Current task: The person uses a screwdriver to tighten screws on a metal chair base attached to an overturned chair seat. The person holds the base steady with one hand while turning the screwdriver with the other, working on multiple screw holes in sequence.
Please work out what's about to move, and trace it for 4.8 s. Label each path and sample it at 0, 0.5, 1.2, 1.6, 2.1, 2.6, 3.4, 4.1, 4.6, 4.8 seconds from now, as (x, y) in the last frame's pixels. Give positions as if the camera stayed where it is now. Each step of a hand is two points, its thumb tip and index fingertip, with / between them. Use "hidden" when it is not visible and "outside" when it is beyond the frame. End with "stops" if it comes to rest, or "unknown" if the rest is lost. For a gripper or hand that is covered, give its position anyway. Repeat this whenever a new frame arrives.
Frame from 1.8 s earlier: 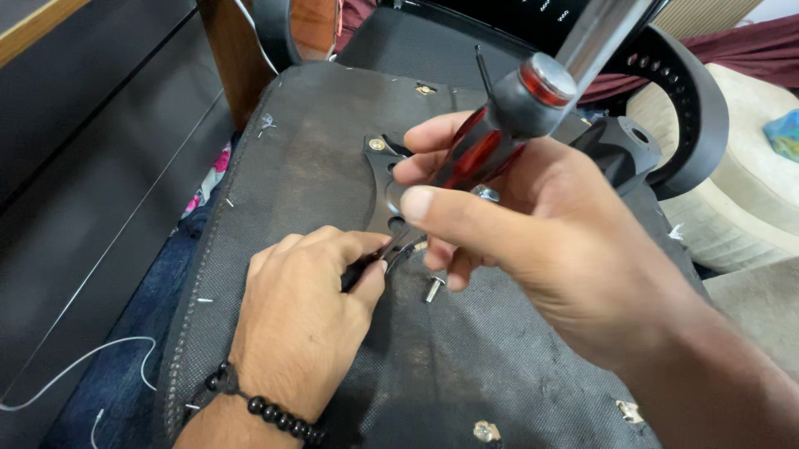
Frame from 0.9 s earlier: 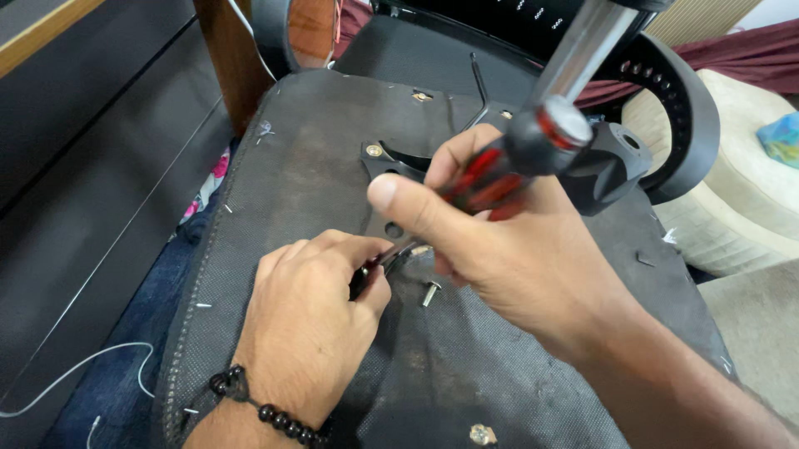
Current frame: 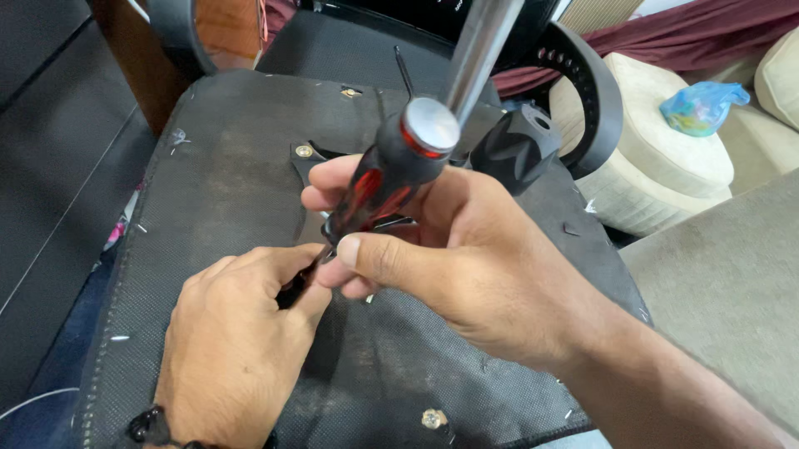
red and black screwdriver: (375, 190) (367, 171) (370, 166) (382, 171) (383, 157) (384, 157) (368, 154) (337, 162) (347, 161) (345, 166)
left hand: (328, 282)/(315, 257) (334, 260)/(316, 249) (339, 264)/(318, 251) (338, 261)/(324, 257) (327, 263)/(325, 248) (337, 254)/(328, 252) (332, 254)/(318, 255) (327, 253)/(318, 257) stops
right hand: (347, 249)/(314, 185) (329, 228)/(314, 168) (330, 215)/(321, 182) (350, 214)/(327, 162) (336, 186)/(340, 145) (342, 169)/(335, 135) (318, 161)/(351, 158) (309, 156)/(323, 152) (383, 151)/(324, 114) (329, 121)/(340, 111)

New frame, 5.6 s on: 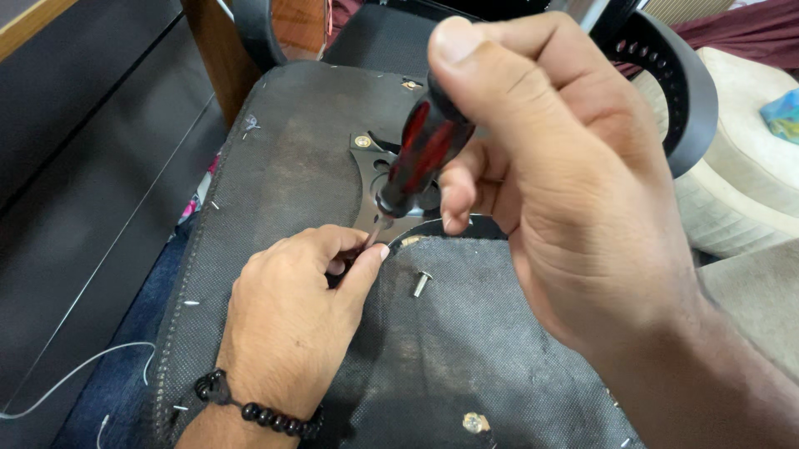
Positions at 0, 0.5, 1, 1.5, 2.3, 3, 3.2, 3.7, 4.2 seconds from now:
red and black screwdriver: (421, 152) (420, 155) (417, 141) (414, 149) (430, 159) (437, 159) (447, 163) (423, 152) (427, 150)
left hand: (381, 251)/(364, 250) (378, 251)/(362, 250) (379, 253)/(362, 244) (375, 248)/(367, 244) (383, 247)/(377, 240) (388, 245)/(383, 228) stops
right hand: (476, 35)/(444, 67) (449, 55)/(446, 34) (482, 85)/(449, 25) (386, 126)/(391, 113) (361, 149)/(422, 128) (384, 132)/(435, 131) (395, 128)/(416, 121) (397, 136)/(438, 131) (381, 133)/(424, 127)

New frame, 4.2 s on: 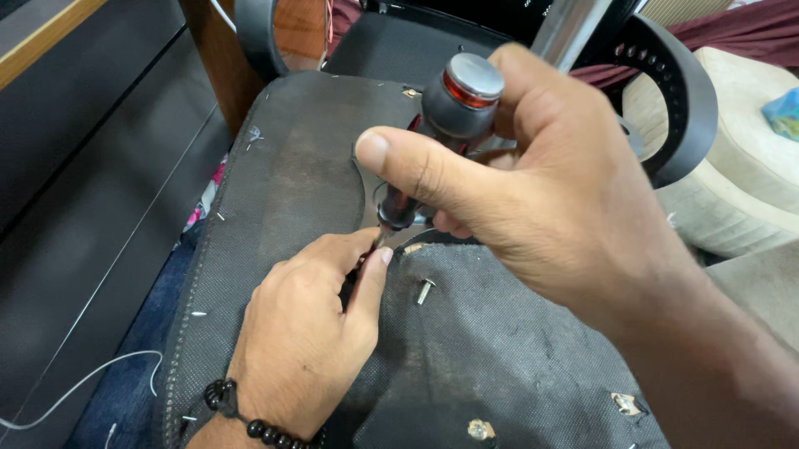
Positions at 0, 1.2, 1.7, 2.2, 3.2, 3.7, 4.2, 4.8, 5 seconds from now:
red and black screwdriver: (424, 162) (437, 160) (436, 156) (433, 160) (429, 162) (425, 156) (424, 154) (416, 177) (438, 170)
left hand: (384, 254)/(385, 236) (389, 252)/(375, 250) (391, 251)/(374, 246) (390, 251)/(375, 256) (390, 252)/(370, 259) (389, 249)/(369, 254) (394, 243)/(377, 235) (393, 249)/(379, 251) (397, 247)/(389, 241)
right hand: (379, 147)/(421, 140) (454, 103)/(435, 65) (498, 92)/(459, 60) (484, 68)/(455, 24) (477, 86)/(448, 41) (471, 88)/(445, 33) (487, 67)/(449, 20) (369, 198)/(413, 167) (374, 192)/(381, 162)

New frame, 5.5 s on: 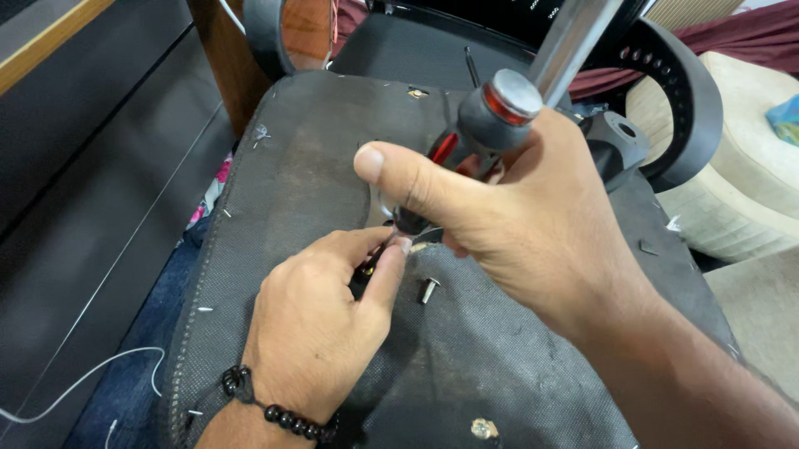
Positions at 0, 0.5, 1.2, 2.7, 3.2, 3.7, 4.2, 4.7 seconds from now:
red and black screwdriver: (452, 166) (440, 161) (418, 157) (443, 142) (431, 149) (405, 149) (433, 151) (407, 144)
left hand: (400, 243)/(392, 236) (397, 246)/(387, 235) (392, 244)/(382, 242) (393, 247)/(382, 237) (395, 244)/(365, 246) (379, 253)/(372, 241) (400, 243)/(366, 242) (403, 240)/(374, 252)
right hand: (373, 161)/(407, 182) (438, 86)/(435, 81) (407, 91)/(449, 19) (499, 69)/(499, 40) (487, 60)/(481, 42) (438, 62)/(422, 41) (531, 31)/(446, 37) (429, 11)/(425, 48)

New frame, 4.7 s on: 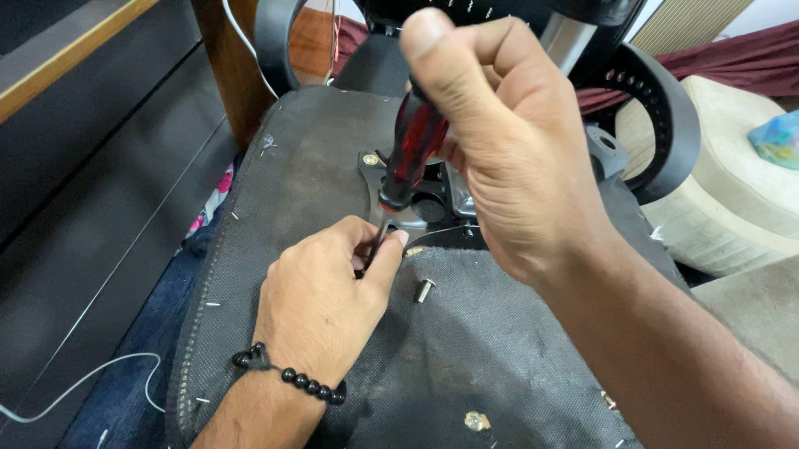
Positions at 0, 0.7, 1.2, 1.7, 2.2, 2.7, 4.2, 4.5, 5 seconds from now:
red and black screwdriver: (413, 145) (434, 183) (394, 199) (384, 160) (395, 168) (432, 176) (438, 178) (413, 155) (449, 166)
small metal screw: hidden (370, 271) (351, 267) (352, 266) (353, 264) (379, 260) hidden hidden hidden
left hand: (405, 238)/(377, 250) (402, 242)/(379, 248) (400, 244)/(375, 259) (400, 226)/(376, 258) (397, 235)/(376, 251) (418, 234)/(391, 240) (412, 240)/(386, 238) (400, 237)/(384, 243) (400, 240)/(392, 231)
right hand: (435, 34)/(430, 64) (438, 108)/(402, 126) (332, 127)/(349, 146) (464, 50)/(380, 139) (445, 67)/(376, 136) (443, 97)/(440, 113) (356, 155)/(382, 204) (379, 196)/(378, 171) (388, 201)/(375, 183)

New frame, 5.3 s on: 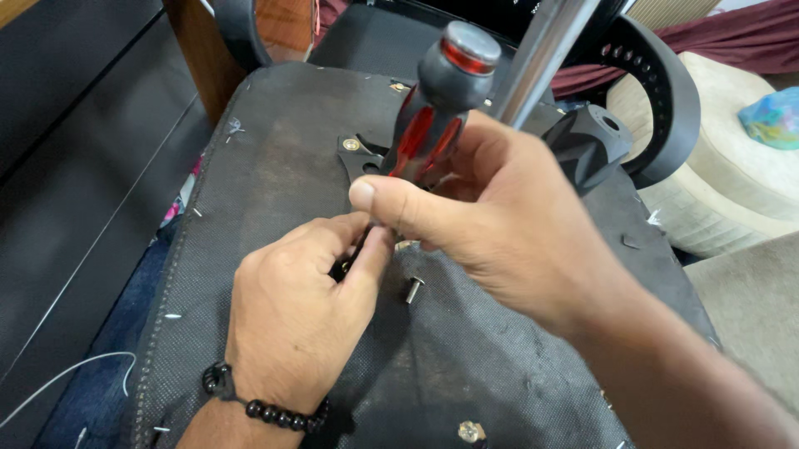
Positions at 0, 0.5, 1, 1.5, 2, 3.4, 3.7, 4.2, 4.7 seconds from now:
red and black screwdriver: (422, 143) (418, 146) (417, 135) (399, 138) (412, 141) (416, 158) (422, 158) (415, 145) (441, 161)
left hand: (383, 231)/(374, 222) (385, 229)/(375, 217) (385, 232)/(377, 217) (382, 230)/(373, 230) (393, 233)/(371, 232) (386, 239)/(371, 248) (391, 235)/(368, 239) (387, 228)/(376, 239) (389, 245)/(376, 254)
right hand: (366, 195)/(375, 171) (369, 194)/(379, 177) (371, 185)/(388, 176) (373, 176)/(360, 142) (379, 193)/(362, 145) (385, 214)/(396, 148) (358, 202)/(380, 173) (420, 139)/outside (395, 108)/(467, 81)

